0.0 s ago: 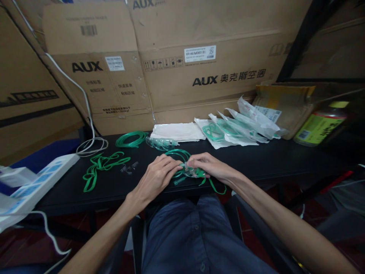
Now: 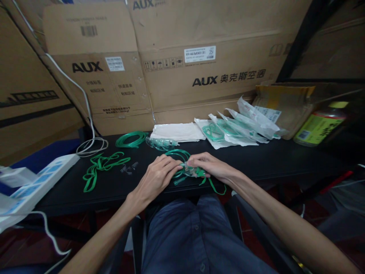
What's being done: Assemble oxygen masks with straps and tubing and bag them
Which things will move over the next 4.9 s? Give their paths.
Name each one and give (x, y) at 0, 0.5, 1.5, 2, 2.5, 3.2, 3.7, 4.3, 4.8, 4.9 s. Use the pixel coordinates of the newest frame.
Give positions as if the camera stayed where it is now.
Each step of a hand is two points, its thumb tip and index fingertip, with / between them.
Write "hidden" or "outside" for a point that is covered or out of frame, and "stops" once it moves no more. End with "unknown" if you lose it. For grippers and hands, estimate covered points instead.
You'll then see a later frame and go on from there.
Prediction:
clear oxygen mask with green strap and coiled tubing: (187, 168) (185, 165) (185, 159) (190, 147) (195, 148) (216, 150) stops
white and clear packaging pouch: (177, 132) (177, 132) (177, 132) (177, 132) (177, 132) (177, 132) (178, 129) (176, 130) (179, 123) (182, 119)
left hand: (180, 169)/(182, 165) (177, 164)/(180, 170) (183, 173)/(178, 176) (194, 159)/(192, 161) (205, 164)/(206, 161) (199, 140)/(194, 137) (195, 136)/(192, 132) (191, 133)/(187, 129) (188, 118)/(186, 114) (189, 117)/(188, 112)
right hand: (185, 163)/(188, 171) (184, 166)/(185, 169) (195, 156)/(196, 159) (197, 147)/(191, 153) (203, 136)/(196, 145) (225, 137)/(221, 148) (227, 136)/(221, 148) (227, 137)/(220, 149) (228, 137)/(220, 148) (231, 138)/(221, 148)

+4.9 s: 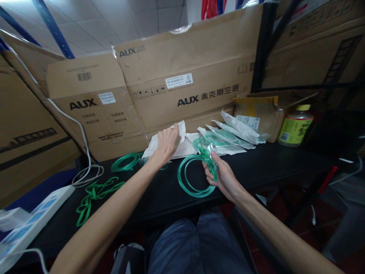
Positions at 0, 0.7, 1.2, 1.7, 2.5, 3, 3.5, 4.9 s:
clear oxygen mask with green strap and coiled tubing: (201, 165) (211, 175) (204, 178) (204, 182) (201, 170) (200, 162) (203, 161) (192, 155)
white and clear packaging pouch: (168, 140) (179, 152) (180, 152) (176, 144) (170, 143) (163, 134) (172, 140) (180, 149)
left hand: (176, 136)/(176, 131) (191, 158)/(192, 155) (196, 162)/(198, 158) (200, 167)/(205, 158) (199, 163)/(203, 158) (198, 157)/(202, 152) (199, 159)/(199, 153) (209, 158)/(212, 157)
right hand: (212, 152)/(206, 162) (218, 157)/(215, 170) (206, 166)/(204, 165) (200, 166)/(203, 167) (199, 168)/(199, 162) (201, 158)/(201, 154) (208, 159)/(208, 157) (205, 154)/(202, 154)

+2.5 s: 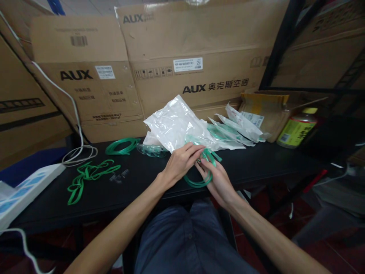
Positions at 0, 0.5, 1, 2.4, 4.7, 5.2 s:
clear oxygen mask with green strap and coiled tubing: (204, 161) (203, 152) (207, 151) (195, 145) hidden hidden
white and clear packaging pouch: (178, 127) (172, 116) (180, 124) (191, 135) hidden (238, 115)
left hand: (202, 154)/(206, 149) (202, 147)/(206, 143) (202, 149)/(203, 143) (213, 149)/(217, 148) (222, 144)/(221, 155) (214, 145)/(214, 137)
right hand: (202, 158)/(202, 153) (205, 148)/(205, 145) (212, 150)/(212, 148) (209, 145)/(205, 144) unknown

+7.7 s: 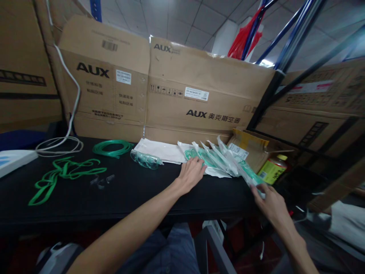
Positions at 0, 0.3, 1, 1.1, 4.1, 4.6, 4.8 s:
left hand: (206, 166)/(204, 165) (206, 164)/(204, 167) (207, 164)/(207, 166) (207, 164)/(207, 166) (228, 198)/(228, 197) (211, 202)/(212, 201) (204, 191)/(206, 191)
right hand: (253, 186)/(255, 189) (250, 189)/(252, 190) (259, 190)/(260, 185) (259, 190)/(261, 184) unknown

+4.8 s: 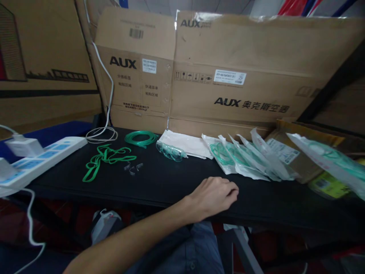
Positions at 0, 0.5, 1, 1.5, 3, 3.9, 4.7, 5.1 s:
white and clear packaging pouch: hidden (265, 138) (249, 151) (245, 148) stops
clear green oxygen mask: (174, 154) (174, 154) (174, 154) (174, 154) (187, 177) (187, 180) stops
small metal nose clip: hidden hidden hidden hidden (138, 163) (138, 163) (178, 181) (177, 181)
left hand: (237, 192)/(239, 193) (239, 153)/(237, 153) (232, 133)/(232, 142) (236, 143)/(231, 149) (149, 147)/(150, 147) (161, 173)/(168, 169) (175, 185)/(179, 183) (176, 188)/(182, 177)

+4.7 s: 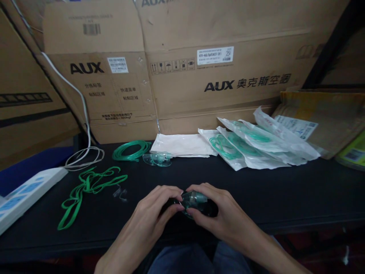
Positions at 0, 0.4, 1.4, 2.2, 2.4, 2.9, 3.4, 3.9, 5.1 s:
clear green oxygen mask: (196, 203) (194, 203) (194, 204) (193, 206) (191, 203) (188, 195) (193, 202) (192, 203) (195, 208)
small metal nose clip: (180, 201) (180, 202) (179, 206) (175, 200) (175, 195) (177, 194) (182, 199) (182, 199) (184, 201)
left hand: (178, 206)/(182, 202) (180, 211)/(184, 195) (181, 213)/(184, 197) (177, 206)/(174, 198) (177, 204)/(169, 207) (179, 200)/(180, 205) (179, 203)/(180, 214) (180, 202)/(180, 209) (182, 202)/(178, 217)
right hand: (191, 211)/(184, 200) (189, 210)/(184, 201) (190, 216)/(189, 196) (190, 225)/(186, 197) (190, 220)/(186, 193) (196, 193)/(191, 183) (193, 202)/(190, 199) (192, 199)/(187, 199) (190, 208)/(190, 207)

